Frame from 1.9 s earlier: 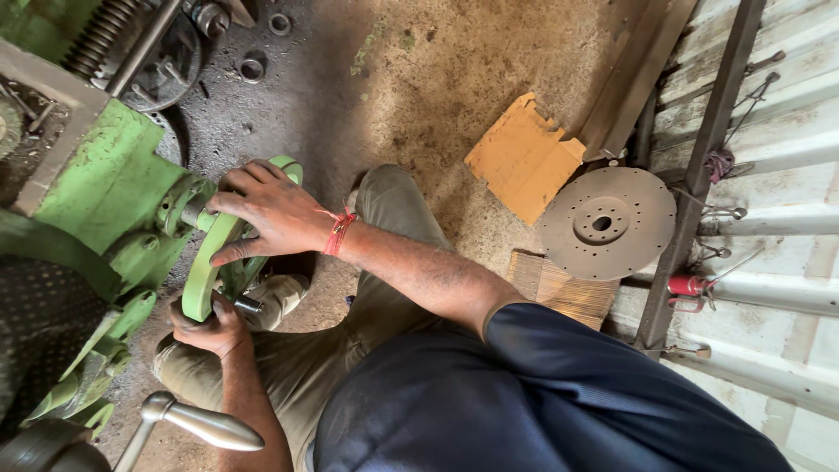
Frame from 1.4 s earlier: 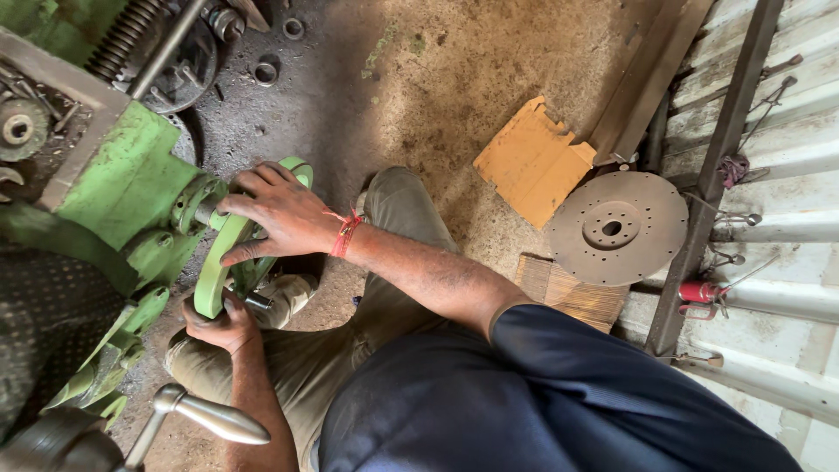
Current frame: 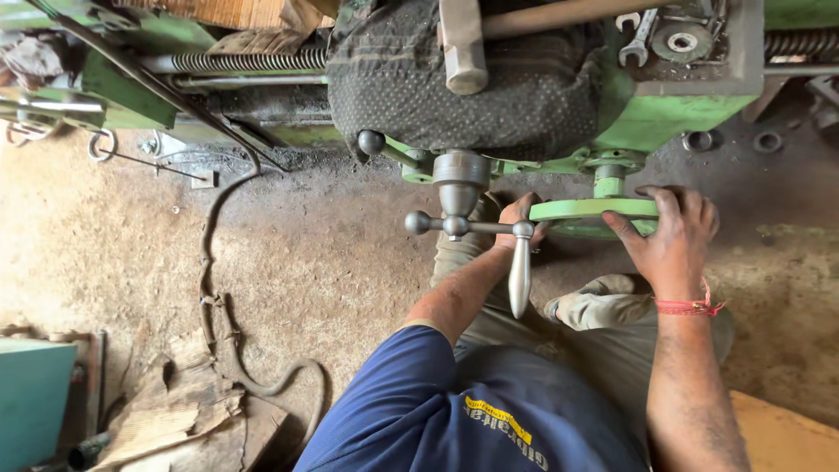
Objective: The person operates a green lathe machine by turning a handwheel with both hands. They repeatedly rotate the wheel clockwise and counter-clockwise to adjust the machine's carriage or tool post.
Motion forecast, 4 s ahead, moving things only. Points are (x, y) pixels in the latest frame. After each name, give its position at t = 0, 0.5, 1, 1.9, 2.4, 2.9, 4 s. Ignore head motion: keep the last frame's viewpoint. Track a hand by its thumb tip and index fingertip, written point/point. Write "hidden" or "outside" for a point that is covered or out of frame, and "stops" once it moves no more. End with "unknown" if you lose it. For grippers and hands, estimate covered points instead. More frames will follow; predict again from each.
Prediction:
left hand: (554, 214)/(542, 201) (551, 213)/(540, 203) (548, 213)/(538, 203) (541, 213)/(532, 204) (540, 213)/(526, 188) (545, 223)/(534, 206) (576, 219)/(565, 198)
right hand: (603, 216)/(645, 197) (601, 215)/(643, 196) (598, 216)/(638, 195) (594, 216)/(633, 196) (586, 220)/(629, 197) (578, 220)/(621, 199) (617, 218)/(646, 195)

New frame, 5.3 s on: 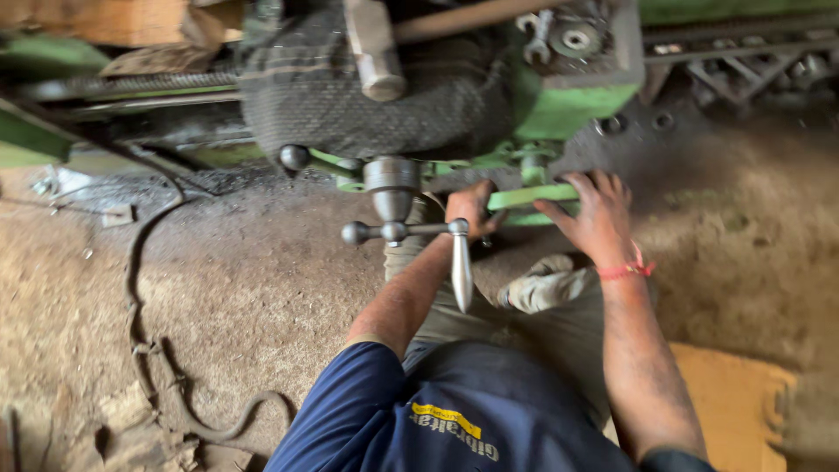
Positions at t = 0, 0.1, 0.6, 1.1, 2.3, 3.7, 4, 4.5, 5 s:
left hand: (504, 210)/(491, 195) (502, 210)/(490, 197) (500, 210)/(487, 200) (498, 210)/(485, 200) (494, 210)/(482, 201) (494, 208)/(483, 195) (493, 208)/(482, 195) (491, 210)/(479, 198) (488, 213)/(475, 200)
right hand: (537, 205)/(564, 179) (535, 207)/(562, 180) (528, 209)/(558, 182) (524, 210)/(556, 182) (518, 212)/(551, 183) (516, 208)/(548, 182) (514, 207)/(545, 179) (512, 207)/(541, 181) (507, 211)/(540, 181)

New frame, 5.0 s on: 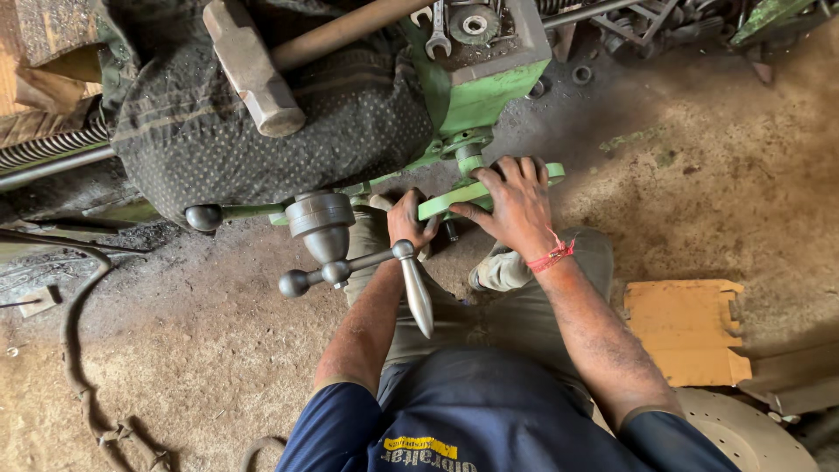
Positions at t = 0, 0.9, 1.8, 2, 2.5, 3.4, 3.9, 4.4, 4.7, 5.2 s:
left hand: (437, 212)/(421, 202) (433, 212)/(418, 203) (434, 213)/(419, 202) (439, 214)/(425, 196) (456, 216)/(441, 181) (459, 208)/(440, 194) stops
right hand: (454, 212)/(480, 174) (450, 213)/(476, 177) (447, 211)/(469, 179) (448, 210)/(469, 177) (446, 209)/(469, 174) (483, 202)/(504, 164) (482, 203)/(511, 167) stops

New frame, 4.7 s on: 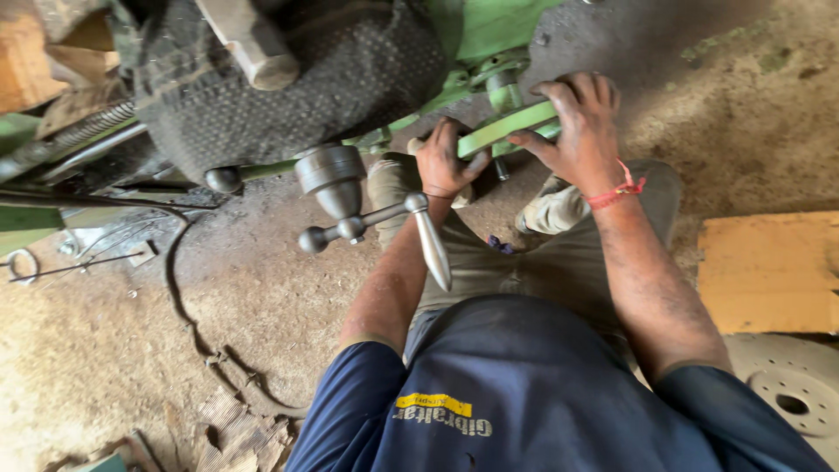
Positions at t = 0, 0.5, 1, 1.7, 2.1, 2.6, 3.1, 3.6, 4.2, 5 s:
left hand: (487, 147)/(465, 133) (486, 147)/(463, 135) (484, 149)/(461, 138) (481, 149)/(460, 141) (481, 147)/(457, 142) stops
right hand: (506, 140)/(541, 94) (503, 142)/(539, 93) (498, 144)/(533, 95) (496, 146)/(530, 95) (494, 145)/(528, 96) (491, 147)/(526, 98) (487, 148)/(520, 99) (486, 148)/(519, 99) stops

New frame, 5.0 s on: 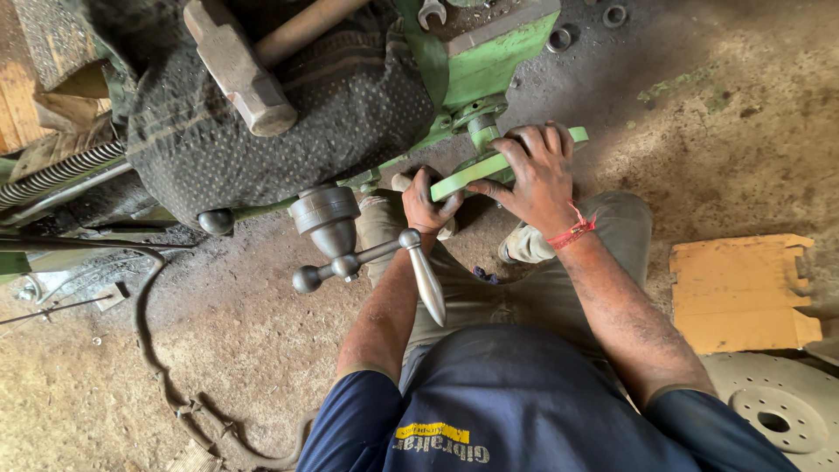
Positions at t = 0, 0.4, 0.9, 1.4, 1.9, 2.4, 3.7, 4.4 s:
left hand: (462, 187)/(437, 181) (459, 186)/(437, 180) (458, 189)/(433, 179) (455, 188)/(430, 174) stops
right hand: (468, 189)/(497, 145) (467, 190)/(492, 146) (466, 192)/(488, 146) (461, 190)/(485, 144) (457, 192)/(484, 147) (460, 188)/(482, 144) (454, 194)/(482, 152) (452, 200)/(484, 161)

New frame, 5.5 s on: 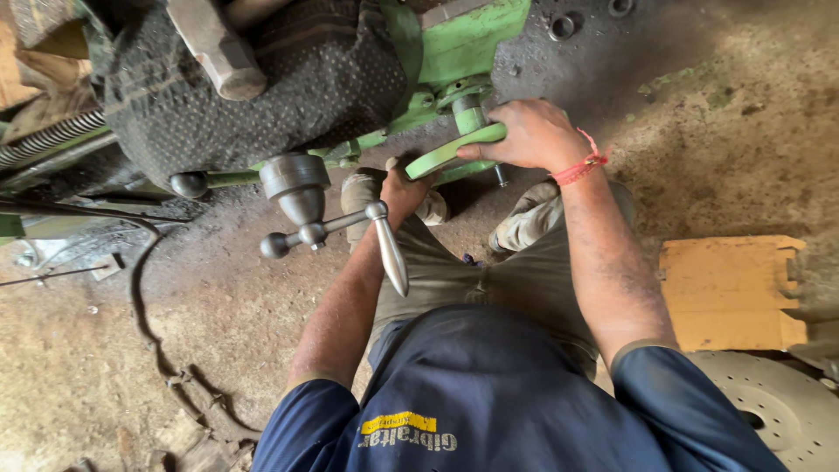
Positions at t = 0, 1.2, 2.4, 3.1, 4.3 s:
green lathe handwheel: (477, 148) (477, 147) (467, 138) (467, 124) (462, 131)
left hand: (436, 172)/(416, 164) (438, 171)/(428, 161) (424, 141)/(421, 127) (430, 149)/(423, 132) (427, 161)/(412, 137)
right hand: (463, 160)/(493, 133) (454, 165)/(484, 132) (464, 145)/(490, 108) (471, 122)/(491, 98) (476, 138)/(499, 98)

